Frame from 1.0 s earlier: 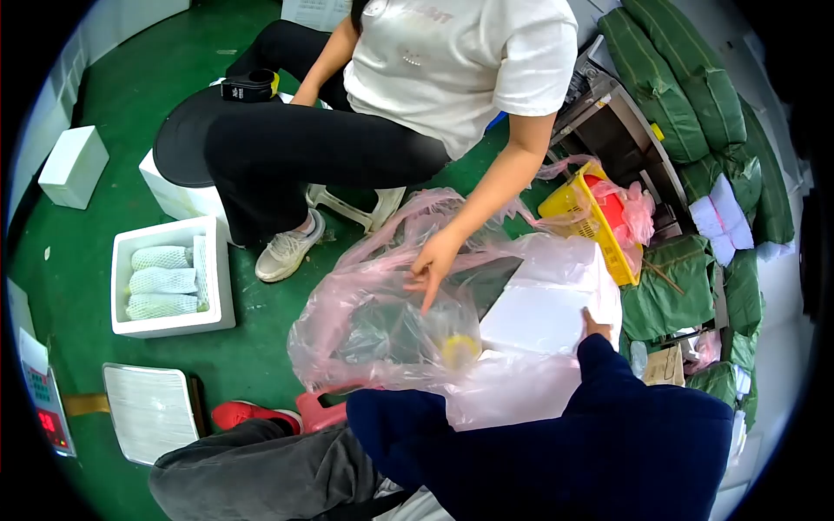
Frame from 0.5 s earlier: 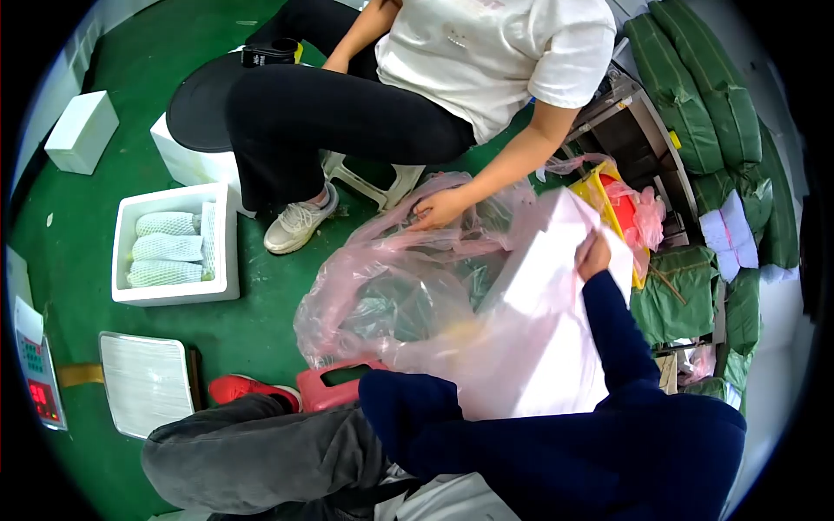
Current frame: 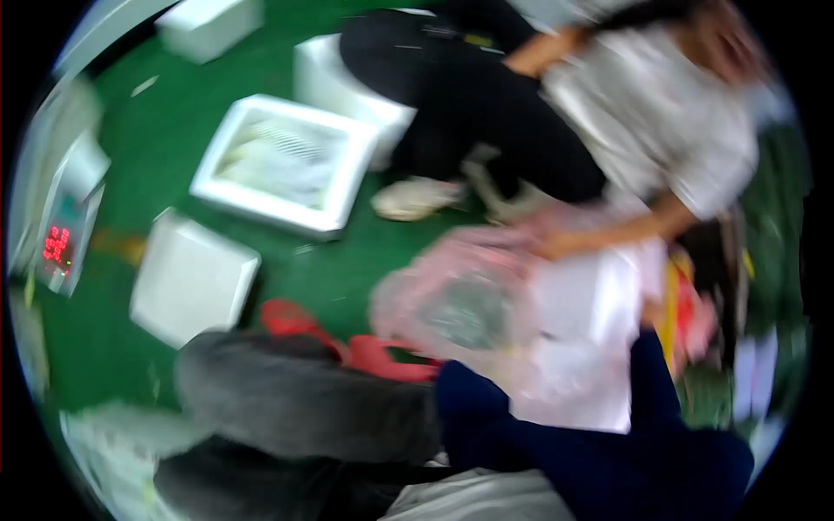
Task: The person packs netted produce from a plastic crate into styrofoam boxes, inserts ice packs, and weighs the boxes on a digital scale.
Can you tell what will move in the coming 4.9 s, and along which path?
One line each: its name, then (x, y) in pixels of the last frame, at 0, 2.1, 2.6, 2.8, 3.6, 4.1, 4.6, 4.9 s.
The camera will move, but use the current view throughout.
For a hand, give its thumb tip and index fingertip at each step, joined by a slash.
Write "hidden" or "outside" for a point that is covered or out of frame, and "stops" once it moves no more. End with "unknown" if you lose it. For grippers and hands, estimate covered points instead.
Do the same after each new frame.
pink plastic bag of foam boxes: (547, 319) (589, 414) (589, 414) (589, 414) (589, 414) (589, 414) (588, 396) (555, 440)
left hand: (187, 514)/(173, 518) outside outside outside outside outside (563, 356)/(565, 352) (564, 513)/(568, 506)
right hand: (641, 301)/(648, 305) (275, 325)/(256, 299) (310, 144)/(314, 151) (316, 168)/(323, 154) (206, 499)/(200, 479) (241, 500)/(234, 487) (230, 493)/(225, 481) (226, 485)/(222, 477)

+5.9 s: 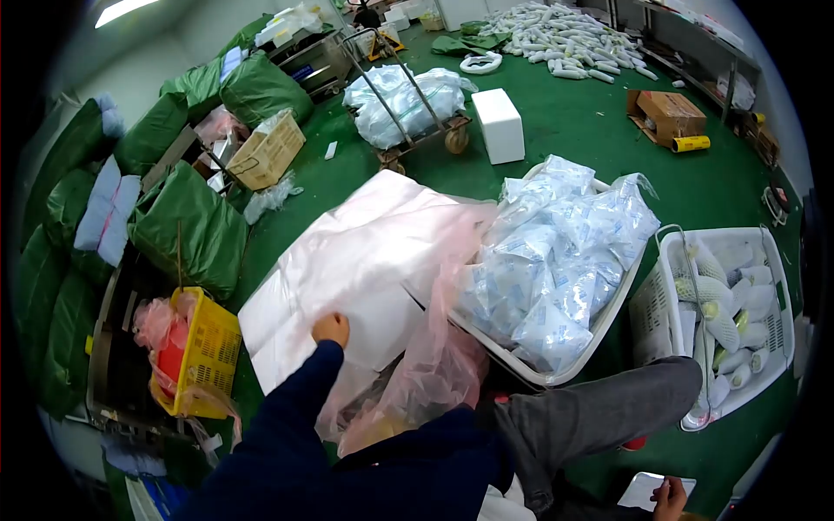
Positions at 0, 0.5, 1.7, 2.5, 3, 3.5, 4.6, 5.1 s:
pink plastic bag of foam boxes: (365, 293) (376, 284) (361, 274) (361, 274) (361, 274) hidden hidden hidden
white styrofoam box: (380, 326) (380, 326) (438, 369) hidden outside (661, 519) stops
netted green gourd: (727, 331) (727, 331) (727, 331) (727, 331) (727, 331) (775, 382) (650, 498) (664, 512)
netted green gourd: hidden hidden hidden hidden hidden hidden (757, 401) (668, 515)
left hand: (341, 315)/(338, 321) (411, 224)/(402, 222) (400, 353)/(416, 343) unknown

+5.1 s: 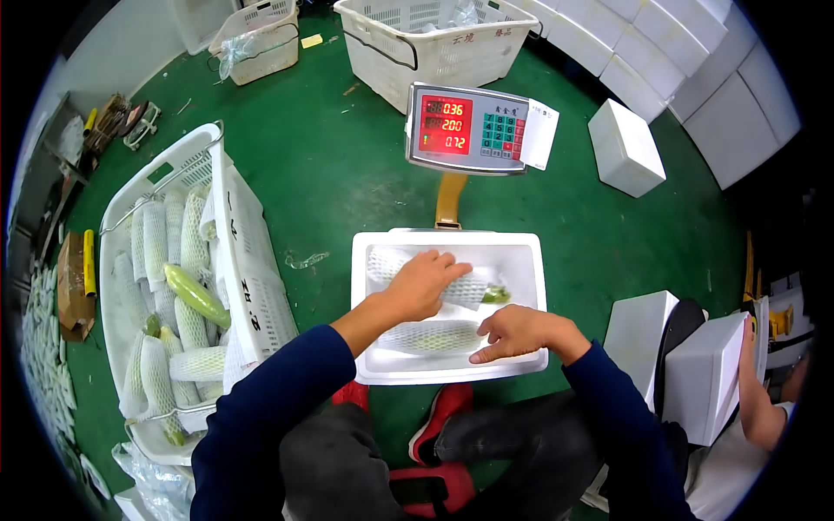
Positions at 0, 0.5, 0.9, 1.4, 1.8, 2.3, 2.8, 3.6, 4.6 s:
netted green gourd: (440, 280) (424, 315) (415, 313) (408, 318) stops
netted green gourd: hidden (138, 395) (137, 383) (145, 348) (209, 357) (125, 286) (219, 364) (430, 319) (410, 285)
netted green gourd: hidden hidden hidden hidden hidden hidden hidden (484, 288) (456, 311)
white foam net sleeve: hidden hidden (245, 348) (245, 348) (260, 330) (293, 294) (404, 263) (402, 273) (391, 267)
left hand: (436, 298)/(465, 267) (390, 301)/(395, 279) (162, 377)/(146, 359) (128, 324)/(126, 312) (233, 301)/(210, 297) (174, 272)/(170, 252) (215, 384)/(209, 346) (399, 328)/(390, 285) (376, 251)/(381, 246)
right hand: (475, 364)/(485, 334) (454, 354)/(444, 295) (451, 347)/(448, 292) (347, 359)/(333, 304) (315, 367)/(309, 335) (266, 331)/(271, 234) (421, 302)/(422, 261) (484, 315)/(496, 282) (486, 332)/(471, 290)

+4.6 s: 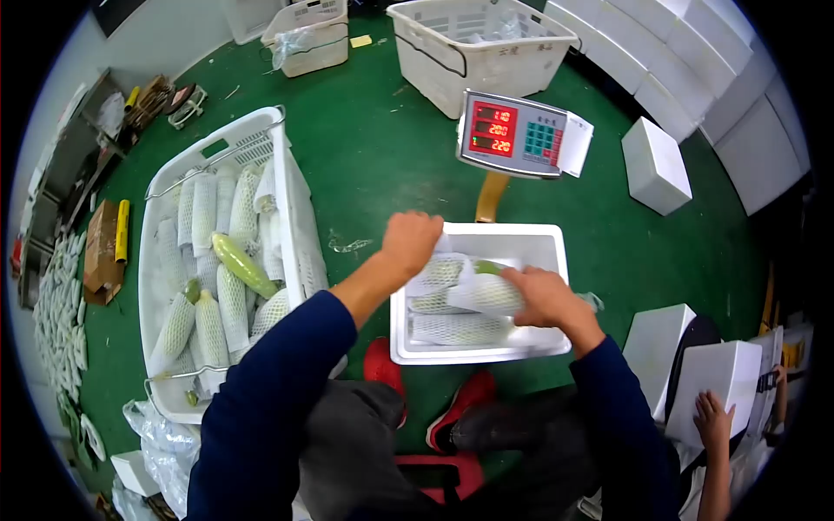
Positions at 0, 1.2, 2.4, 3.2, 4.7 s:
netted green gourd: (493, 294) hidden (456, 309) stops
white foam net sleeve: (437, 250) (439, 306) (574, 432) (562, 432) (424, 478)
green gourd in clear film: (244, 266) (235, 249) (564, 402) (601, 405) outside
left hand: (425, 234)/(430, 230) (258, 257)/(241, 263) (493, 376)/(503, 376) (503, 403)/(514, 409) outside/(475, 479)
right hand: (518, 315)/(507, 277) (430, 269)/(419, 273) (605, 330)/(569, 336) (667, 339)/(625, 335) outside/(470, 520)

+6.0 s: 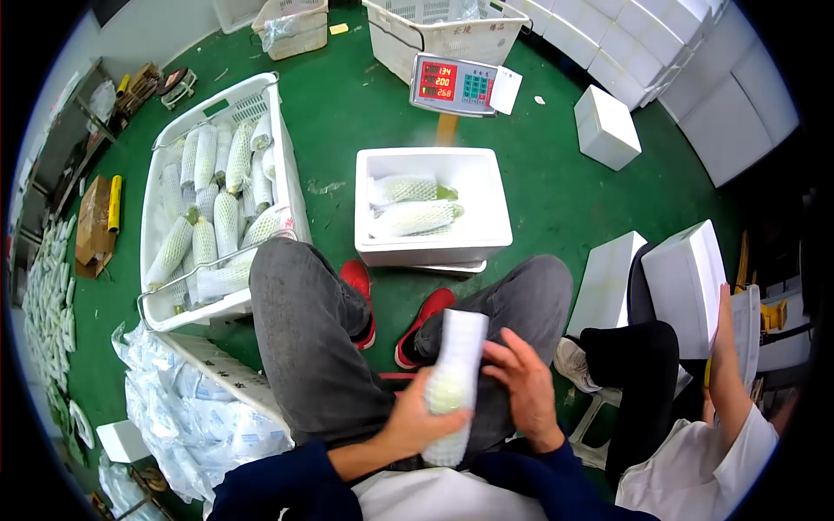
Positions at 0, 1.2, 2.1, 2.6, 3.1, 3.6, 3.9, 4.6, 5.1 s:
white foam net sleeve: (456, 378) (402, 186) (408, 189) stops
green gourd in clear film: (448, 404) (402, 186) (408, 189) stops
netted green gourd: (171, 253) (171, 253) (427, 146) (409, 221) (423, 228) stops
left hand: (469, 413)/(455, 373) (214, 208)/(205, 199) (410, 177)/(390, 114) (456, 256)/(450, 235) (355, 163)/(350, 145) (273, 186)/(271, 187) (217, 223)/(206, 220) (241, 215)/(224, 213) (272, 134)/(255, 134)
right hand: (523, 375)/(503, 336) (413, 179)/(412, 157) (398, 142)/(405, 130) (403, 224)/(398, 189) (437, 170)/(442, 163) (423, 219)/(425, 193) (424, 201)/(426, 180) (414, 192)/(415, 180) (407, 181)/(409, 172)

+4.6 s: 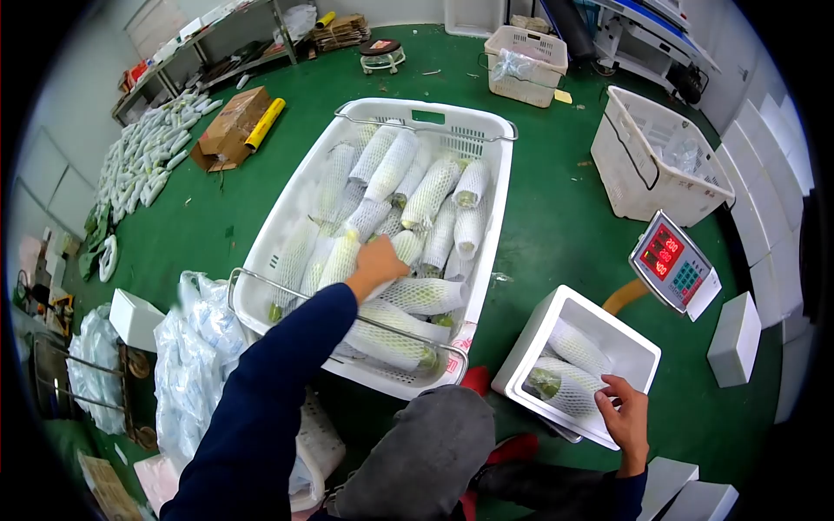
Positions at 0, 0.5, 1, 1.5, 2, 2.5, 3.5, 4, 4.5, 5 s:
netted green gourd: (373, 155) (373, 155) (373, 155) (405, 145) (470, 236) (606, 347) (567, 372) (564, 374) (578, 377) (584, 394)
netted green gourd: (392, 165) (392, 165) (396, 156) (412, 166) stops
netted green gourd: (397, 257) (390, 259) (382, 261) (382, 261) (382, 261) (382, 261) (382, 261) (380, 256) (341, 154) (386, 236)
netted green gourd: (365, 219) (365, 219) (365, 219) (365, 219) (365, 219) (365, 219) (339, 190) (363, 186) stops
left hand: (405, 268)/(386, 248) (480, 195)/(461, 180) (409, 176)/(381, 163) (414, 162)/(391, 157) (444, 270)/(451, 244) (562, 396)/(577, 349) (351, 203)/(328, 175) (397, 251)/(384, 227) (342, 116)/(366, 130) (331, 243)/(329, 237)
right hand: (600, 396)/(606, 380) (602, 381)/(606, 368) (598, 387)/(600, 371) (575, 384)/(578, 369) (571, 387)/(574, 371) (616, 355)/(606, 325) (574, 370)/(581, 354) (568, 375)/(576, 356) (585, 378)/(591, 356) (583, 393)/(597, 364)

